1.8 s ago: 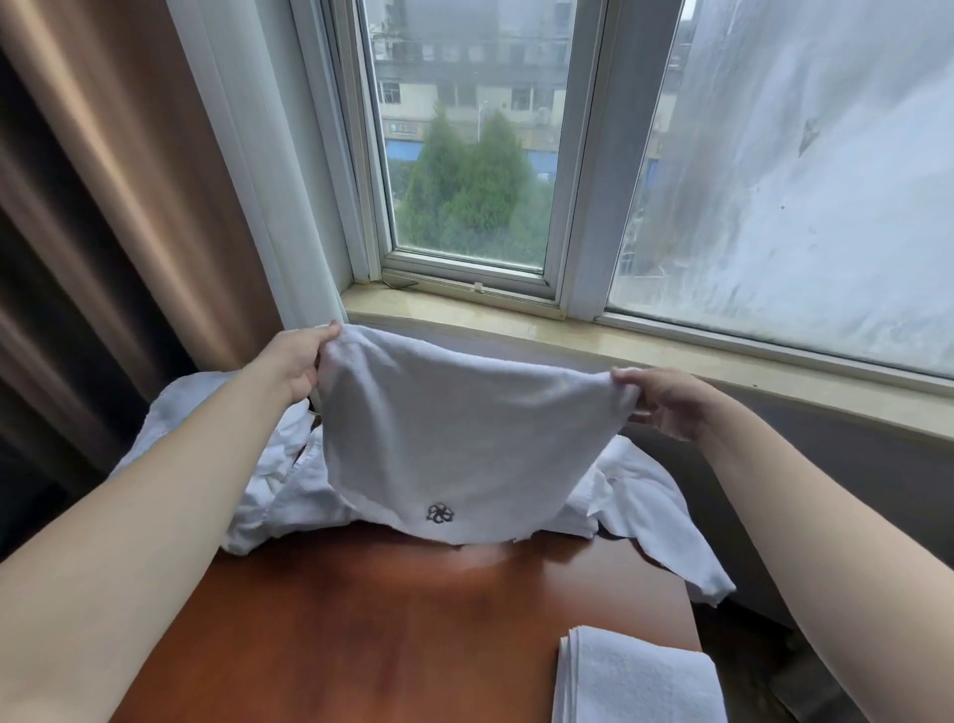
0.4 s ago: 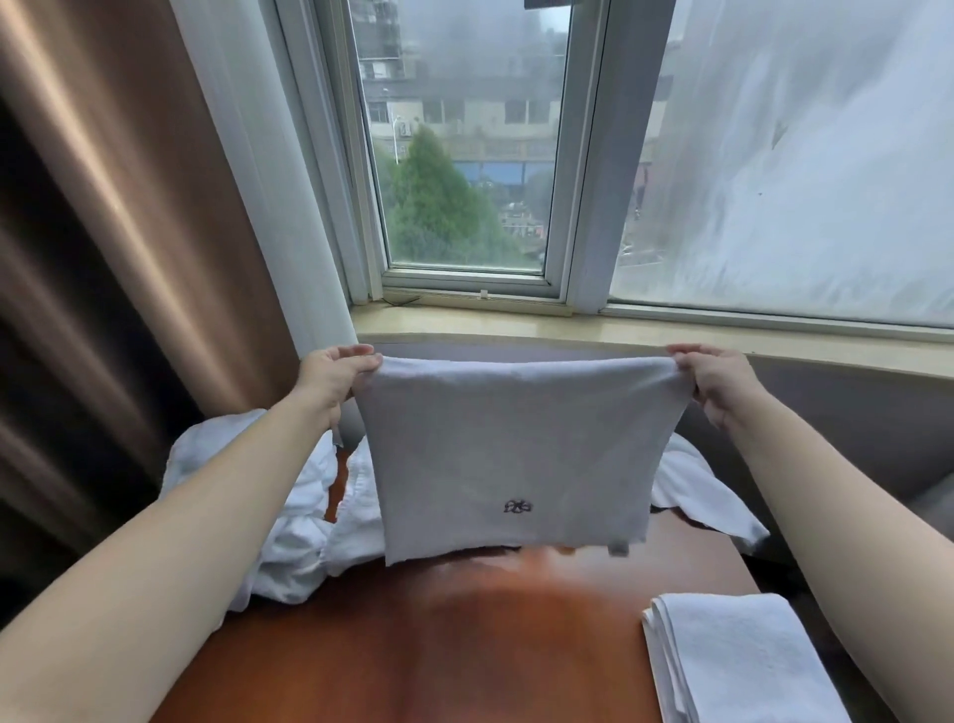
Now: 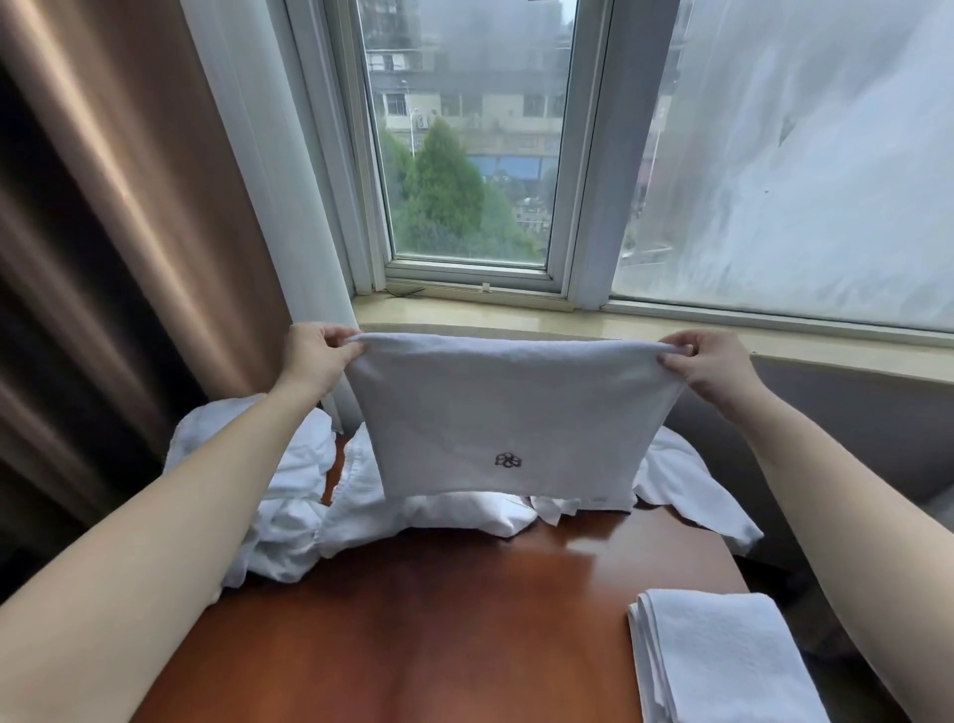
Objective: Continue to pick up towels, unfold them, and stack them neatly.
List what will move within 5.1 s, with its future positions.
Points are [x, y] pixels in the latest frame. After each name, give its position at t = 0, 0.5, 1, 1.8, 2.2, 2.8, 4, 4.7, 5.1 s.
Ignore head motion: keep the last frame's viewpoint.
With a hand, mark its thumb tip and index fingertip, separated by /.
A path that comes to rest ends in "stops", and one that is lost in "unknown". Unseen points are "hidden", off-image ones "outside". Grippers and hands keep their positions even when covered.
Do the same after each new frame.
white towel with red flower emblem: [510, 417] [511, 495] [490, 634] [487, 649] [486, 650] [486, 645] [483, 629] [487, 647] [478, 571]
left hand: [364, 344]/[358, 334] [347, 456]/[332, 452] [358, 547]/[350, 543] [399, 670]/[401, 655] [404, 707]/[408, 689] outside outside [382, 590]/[376, 587] [373, 459]/[368, 464]
right hand: [662, 358]/[659, 350] [674, 447]/[678, 452] [625, 531]/[625, 538] [571, 654]/[577, 650] [585, 683]/[582, 670] outside [569, 669]/[576, 669] [591, 556]/[588, 553] [586, 463]/[585, 439]

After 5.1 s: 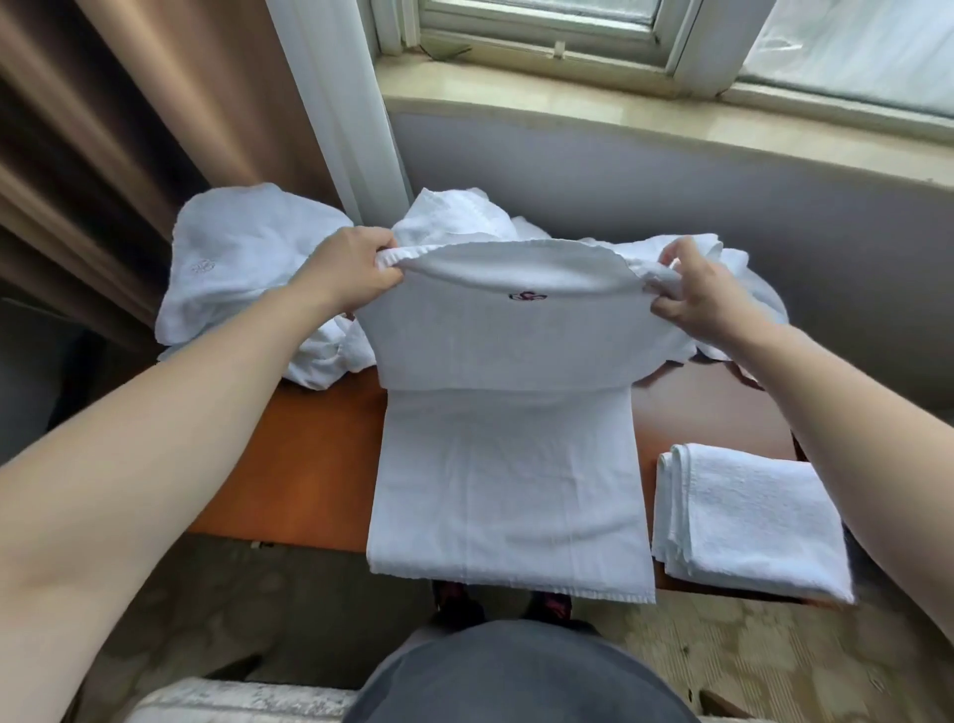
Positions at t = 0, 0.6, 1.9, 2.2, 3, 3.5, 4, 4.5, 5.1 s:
white towel with red flower emblem: [510, 405] [513, 389] [531, 360] [530, 351] [520, 431] [518, 471] [514, 472] [509, 472] [526, 479]
left hand: [393, 267]/[388, 273] [403, 212]/[392, 218] [416, 149]/[403, 152] [417, 138]/[404, 139] [382, 340]/[392, 335] [361, 444]/[381, 437] [373, 537]/[389, 535] [408, 519]/[430, 502] [578, 398]/[590, 386]
right hand: [660, 302]/[667, 271] [644, 285]/[666, 238] [706, 142]/[709, 155] [712, 139]/[720, 155] [670, 349]/[677, 350] [668, 457]/[676, 454] [619, 599]/[631, 586] [586, 538]/[597, 518] [614, 551]/[637, 550]

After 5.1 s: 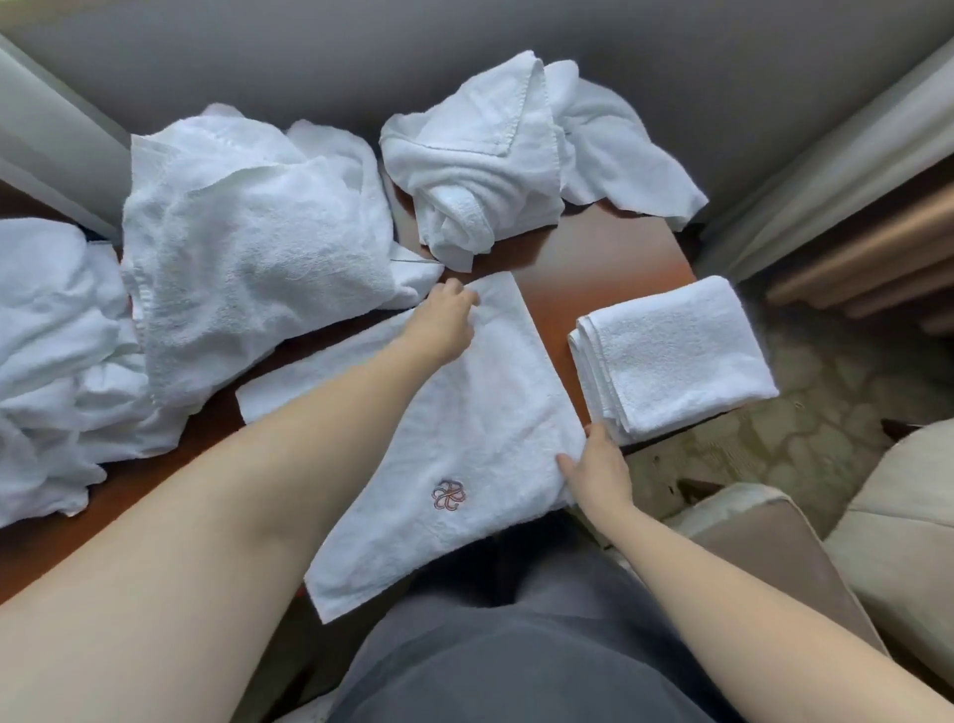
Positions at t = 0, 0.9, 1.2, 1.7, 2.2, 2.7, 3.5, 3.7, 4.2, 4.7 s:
white towel with red flower emblem: [447, 429] [517, 370] [493, 376] [433, 406] [421, 420] [435, 415] [420, 360] [445, 408] [454, 412] [457, 404]
left hand: [462, 320]/[471, 299] [545, 202]/[547, 205] [478, 192]/[480, 210] [332, 325]/[345, 324] [349, 390]/[343, 397] [391, 409]/[385, 424] [362, 414]/[355, 379] [360, 409]/[362, 405] [401, 423]/[370, 423] [406, 423]/[411, 410]
right hand: [561, 453]/[582, 438] [621, 403]/[649, 410] [582, 423]/[604, 418] [457, 503]/[465, 497] [442, 415]/[459, 403] [480, 375]/[491, 382] [501, 359]/[485, 323] [492, 356]/[496, 343] [494, 387]/[519, 374] [499, 380]/[503, 379]

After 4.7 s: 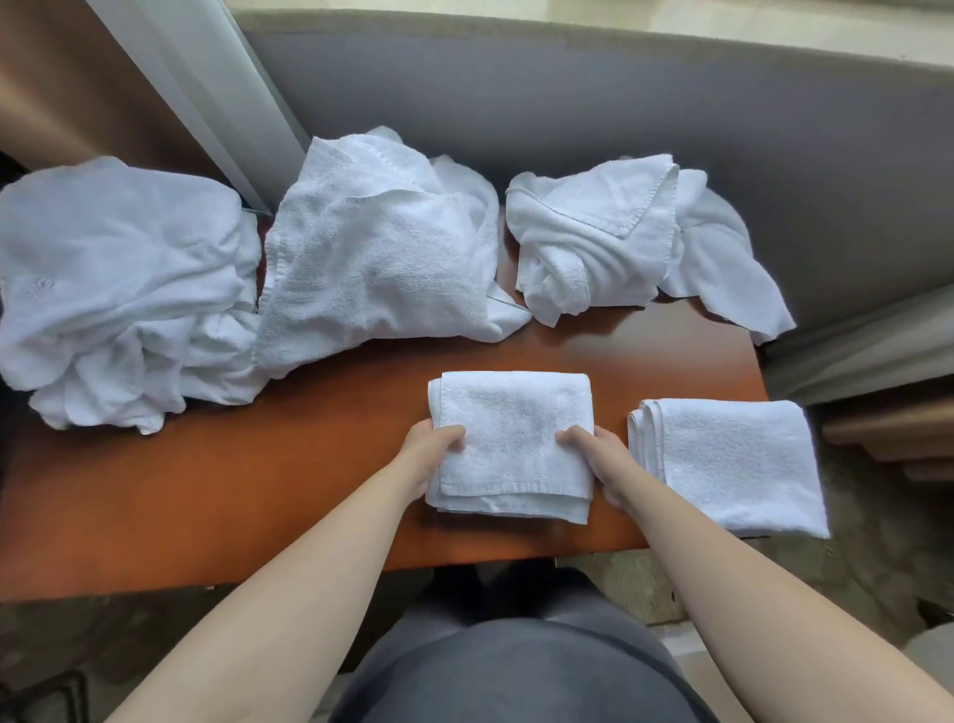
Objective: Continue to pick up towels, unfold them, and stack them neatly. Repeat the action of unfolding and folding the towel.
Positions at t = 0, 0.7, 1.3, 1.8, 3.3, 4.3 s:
white towel with red flower emblem: [511, 444] [571, 421] [782, 465] [776, 464] [759, 452] [759, 452]
white towel with blue flower emblem: [593, 231] [593, 231] [593, 231] [593, 231] [602, 227] [635, 182]
left hand: [459, 448]/[466, 436] [500, 402]/[540, 382] [670, 452]/[677, 440] [676, 466]/[671, 451] [612, 248]/[597, 223] [553, 72]/[559, 76]
right hand: [556, 435]/[557, 434] [636, 404]/[609, 405] [845, 426]/[827, 432] [821, 438]/[818, 429] [684, 237]/[688, 236] [776, 116]/[784, 109]

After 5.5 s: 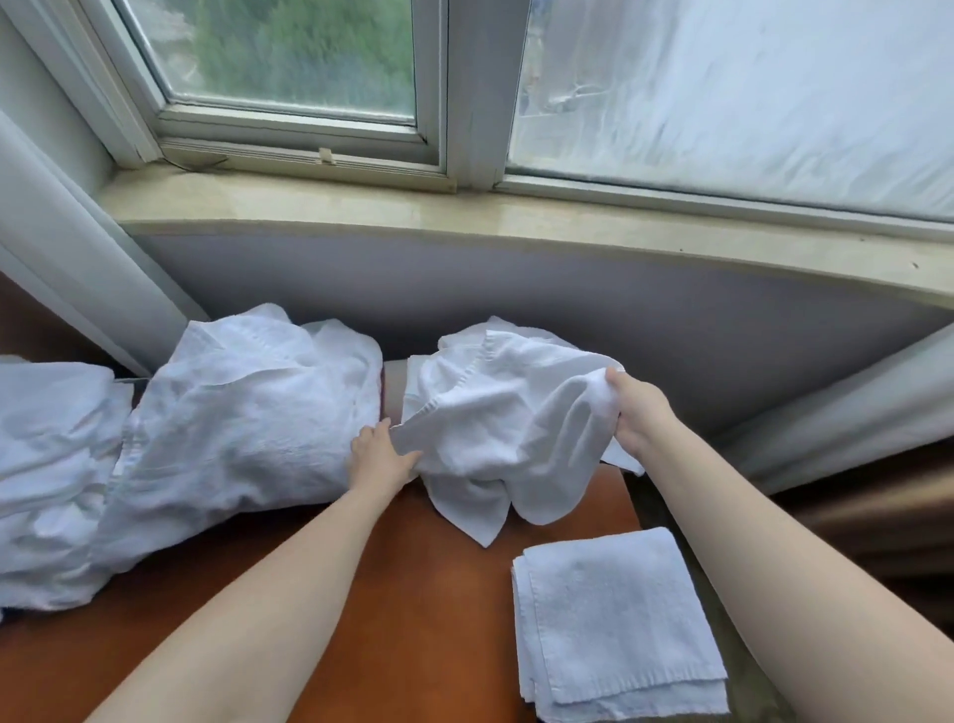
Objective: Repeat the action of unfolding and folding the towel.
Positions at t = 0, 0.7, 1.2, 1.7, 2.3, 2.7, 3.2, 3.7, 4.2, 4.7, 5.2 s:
white towel with blue flower emblem: [522, 417] [530, 404] [538, 406] [545, 396] [569, 350] [577, 384] [575, 308] [496, 328] [384, 402] [247, 425] [238, 425]
left hand: [415, 452]/[388, 429] [449, 332]/[443, 315] [453, 364]/[434, 362] [453, 305]/[447, 322] [410, 179]/[442, 201] [424, 266]/[429, 279] [319, 76]/[392, 97] [84, 117]/[163, 149] [5, 221]/[16, 233] outside outside
right hand: [605, 376]/[599, 386] [628, 394]/[629, 403] [628, 403]/[623, 414] [648, 389]/[630, 383] [737, 282]/[719, 287] [758, 292]/[742, 298] [883, 158]/[862, 157] [824, 86]/[767, 157] [640, 226]/[648, 200] [562, 274]/[574, 262] [550, 324]/[545, 304]

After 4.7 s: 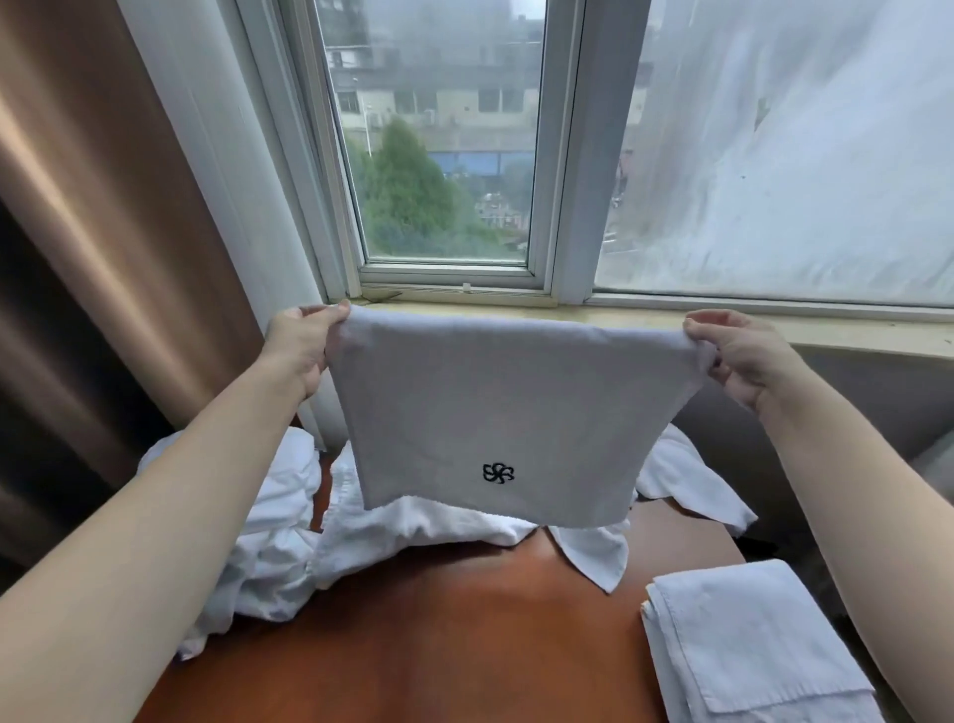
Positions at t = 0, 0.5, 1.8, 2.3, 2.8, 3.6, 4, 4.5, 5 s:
white towel with blue flower emblem: [507, 414] [504, 414] [494, 654] [492, 653] [488, 636] [492, 643] [490, 640] [493, 651] [498, 663]
left hand: [346, 302]/[334, 306] [353, 341]/[348, 323] [358, 563]/[349, 550] [402, 717]/[414, 693] outside/[419, 705] outside outside outside outside
right hand: [680, 327]/[688, 319] [677, 355]/[671, 345] [591, 543]/[604, 522] [592, 716]/[585, 703] outside/[572, 683] outside [618, 709]/[616, 711] outside outside

